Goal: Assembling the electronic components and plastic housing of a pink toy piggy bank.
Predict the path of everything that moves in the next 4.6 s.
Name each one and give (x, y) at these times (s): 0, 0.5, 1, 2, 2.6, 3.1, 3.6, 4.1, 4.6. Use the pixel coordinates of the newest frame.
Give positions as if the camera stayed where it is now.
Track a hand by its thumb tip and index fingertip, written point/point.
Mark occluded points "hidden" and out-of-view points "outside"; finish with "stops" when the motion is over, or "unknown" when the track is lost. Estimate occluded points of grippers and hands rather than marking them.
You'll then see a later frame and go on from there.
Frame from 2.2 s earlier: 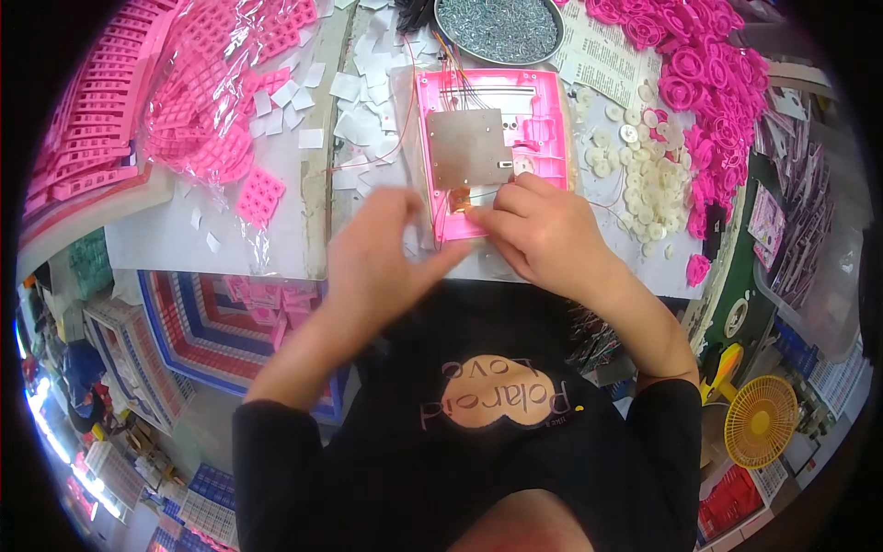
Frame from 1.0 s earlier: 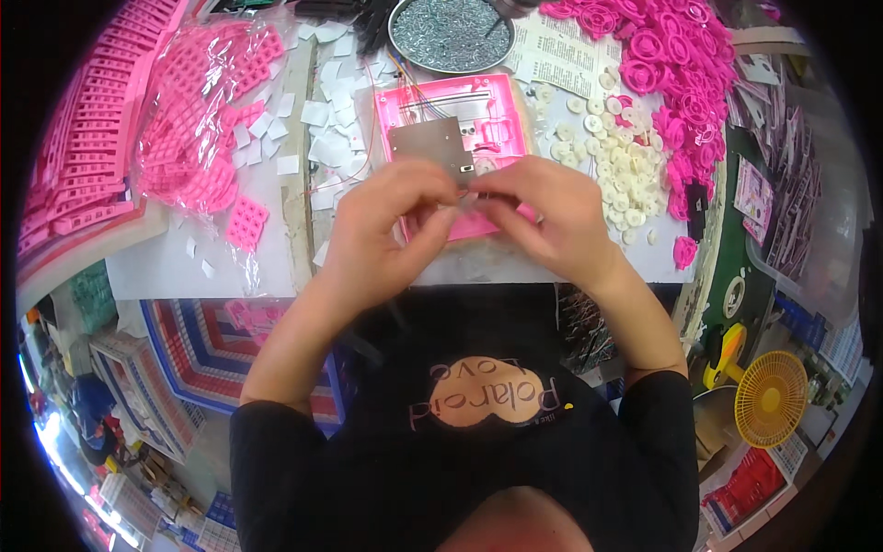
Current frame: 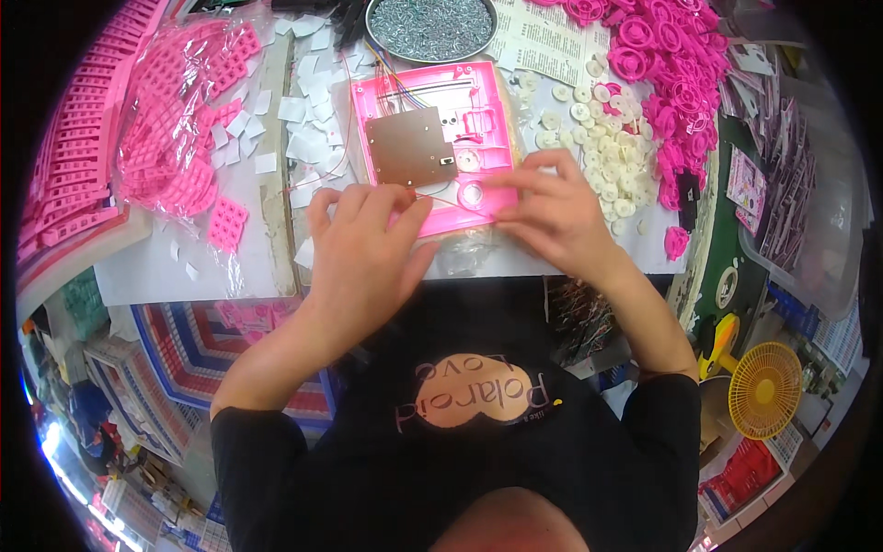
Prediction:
left hand: (424, 247)/(431, 207) (452, 242)/(470, 222) (449, 246)/(491, 217) (412, 168)/(423, 142) (398, 88)/(389, 68) (405, 116)/(405, 99) (403, 112)/(402, 106) (432, 116)/(431, 110) (431, 113)/(423, 105)
right hand: (507, 222)/(509, 211) (499, 222)/(497, 208) (515, 227)/(511, 208) (417, 103)/(424, 90) (412, 181)/(397, 172) (408, 61)/(380, 53) (458, 120)/(457, 113) (469, 166)/(459, 149) (469, 146)/(468, 135)

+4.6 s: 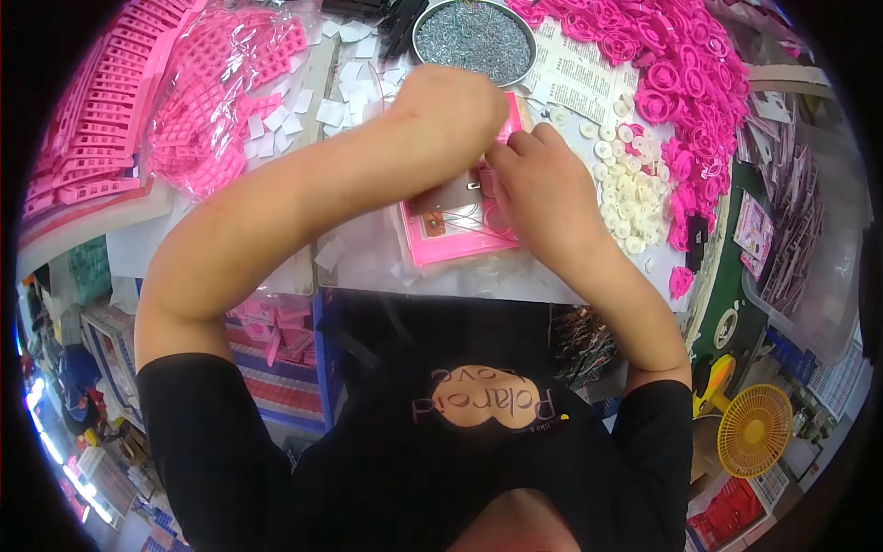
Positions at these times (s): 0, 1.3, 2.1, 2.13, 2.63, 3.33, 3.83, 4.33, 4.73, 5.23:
black and gray roller mechanism: hidden hidden hidden hidden hidden (484, 155) (466, 155) (465, 169) (465, 182) (454, 187)
left hand: (464, 136)/(457, 127) (417, 85)/(410, 78) (437, 134)/(437, 122) (438, 135)/(437, 125) (440, 155)/(443, 150) (411, 135)/(407, 130) (426, 145)/(424, 140) (418, 144)/(417, 137) (421, 165)/(429, 154) (436, 159)/(432, 156)
right hand: (497, 173)/(497, 163) (502, 170)/(487, 152) (464, 140)/(473, 130) (466, 141)/(474, 131) outside (506, 131)/(508, 117) (455, 187)/(446, 115) (496, 180)/(480, 140) (486, 200)/(462, 153) (479, 189)/(461, 166)

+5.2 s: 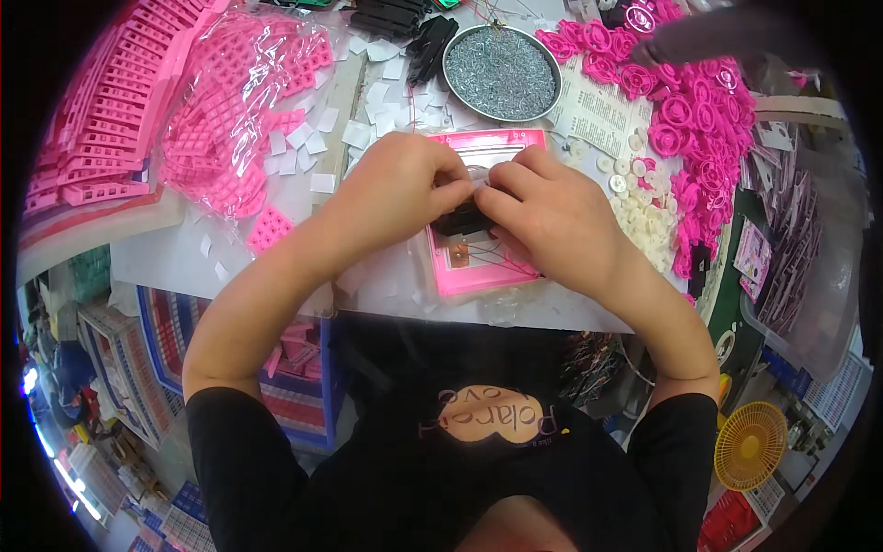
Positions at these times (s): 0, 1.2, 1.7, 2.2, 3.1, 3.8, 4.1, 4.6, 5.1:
black and gray roller mechanism: (473, 214) (486, 205) (498, 201) (493, 201) (480, 207) (492, 194) (491, 153) (484, 150) (481, 149)
gray electric screwdriver: (724, 34) (780, 134) (758, 247) (741, 277) (684, 235) (765, 47) stops
left hand: (464, 190)/(458, 185) (487, 79)/(476, 77) (506, 204)/(504, 199) (496, 227)/(491, 204) (471, 227)/(471, 187) (466, 220)/(456, 166) (465, 223)/(448, 150) (468, 223)/(462, 155) (485, 80)/(482, 79)
right hand: (504, 223)/(489, 200) (770, 122)/(773, 95) (729, 240)/(726, 135) (665, 281)/(666, 179) (520, 211)/(535, 156) (529, 210)/(513, 155) (511, 132)/(518, 137) (513, 166)/(507, 142) (525, 165)/(518, 131)

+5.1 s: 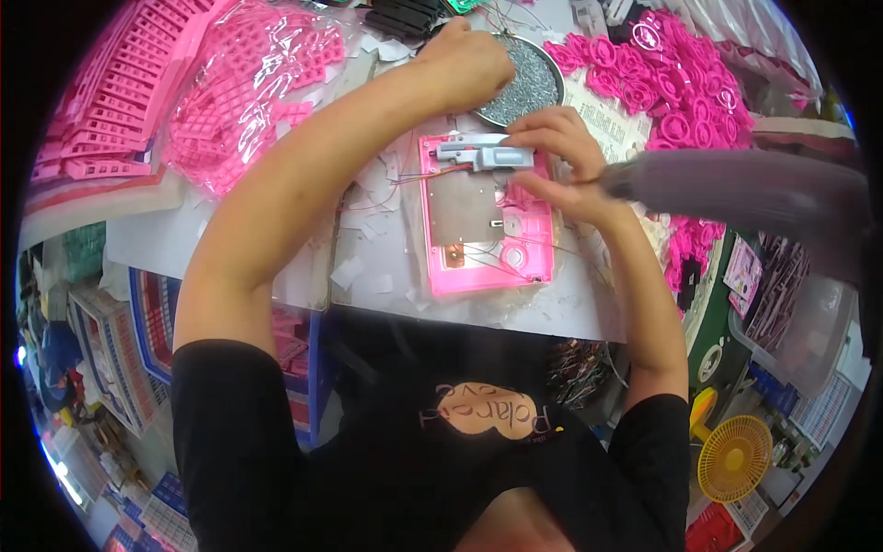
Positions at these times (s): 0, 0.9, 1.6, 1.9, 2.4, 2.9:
pink housing panel with circuit board and wires: (486, 213) (486, 213) (486, 213) (493, 216) (490, 222) (523, 210)
small black switch with thin wires: (538, 280) (538, 280) (538, 280) (538, 280) (538, 280) (584, 293)
black and gray roller mechanism: (483, 153) (486, 152) (486, 152) (497, 152) (496, 157) (457, 196)
gray electric screwdriver: (745, 190) (753, 262) (740, 242) (733, 139) (644, 103) (741, 63)
left hand: (490, 86)/(487, 84) (518, 236)/(525, 229) (520, 223)/(511, 211) (503, 164)/(501, 150) (500, 168)/(503, 146) (430, 217)/(458, 131)
right hand: (524, 171)/(519, 138) (679, 252)/(704, 175) (649, 224)/(673, 158) (628, 106)/(641, 72) (526, 101)/(536, 90) (667, 65)/(678, 45)

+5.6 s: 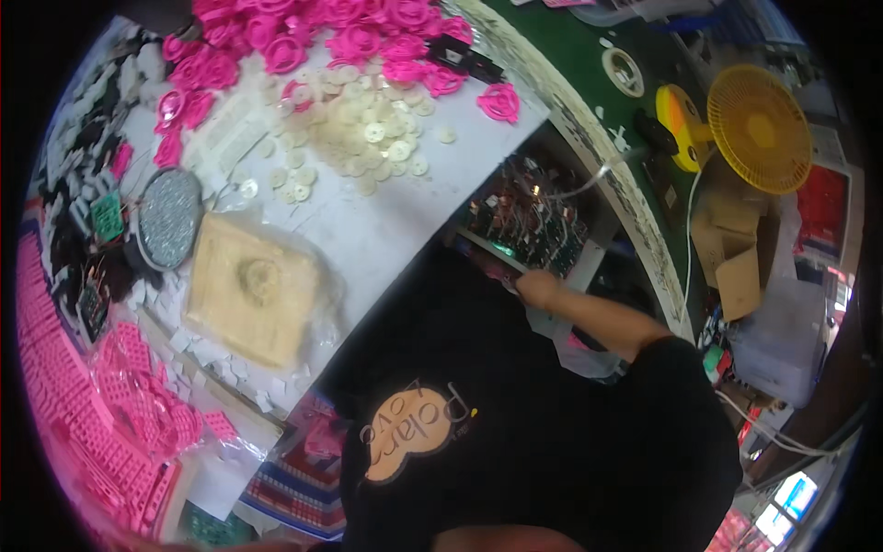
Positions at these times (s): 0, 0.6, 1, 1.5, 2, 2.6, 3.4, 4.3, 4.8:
pink housing panel with keypad holes: hidden (222, 337) (125, 389) (107, 431) (107, 449) stops
pink round dial knob: hidden hidden hidden (283, 45) (262, 288) (265, 272) (274, 266) hidden hidden
pink housing panel with keypad holes: hidden hidden hidden hidden hidden hidden (78, 462) (214, 306) (217, 277)
left hand: (129, 524)/(104, 525) (233, 377)/(255, 352) (183, 442)/(164, 429) (126, 443)/(109, 450) (273, 303)/(282, 307) (321, 324)/(282, 289) unknown
right hand: (527, 292)/(524, 289) (283, 277)/(262, 240) (302, 216)/(288, 203) (281, 69)/(280, 44) (265, 286)/(255, 254) (264, 249)/(250, 247) (273, 245)/(262, 240) (240, 333)/(204, 281) outside

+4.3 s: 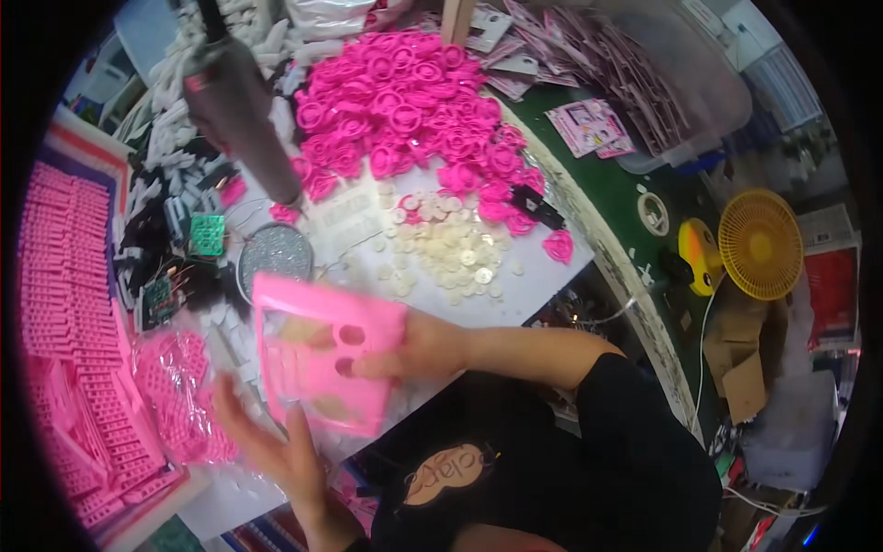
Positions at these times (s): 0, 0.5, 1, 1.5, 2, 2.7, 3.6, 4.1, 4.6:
pink housing panel with keypad holes: (328, 353) (313, 334) (348, 337) (310, 338) (319, 355) (284, 366) (291, 351) (345, 364) (332, 354)
printed Hello Kitty face card: (589, 127) (588, 125) (345, 359) (293, 372) (310, 383) (281, 389) (287, 376) hidden hidden
left hand: (294, 403)/(231, 376) (296, 384)/(259, 349) (312, 370)/(302, 333) (323, 379)/(247, 365) (349, 390)/(262, 365) (221, 392)/(236, 372) (233, 370)/(241, 356) (342, 434)/(340, 414) (359, 397)/(350, 370)
right hand: (353, 379)/(317, 332) (562, 140)/(570, 109) (414, 380)/(365, 373) (336, 362)/(318, 313) (351, 394)/(317, 342) (372, 403)/(337, 363) (372, 380)/(342, 348) (373, 333)/(331, 305) (359, 324)/(312, 296)

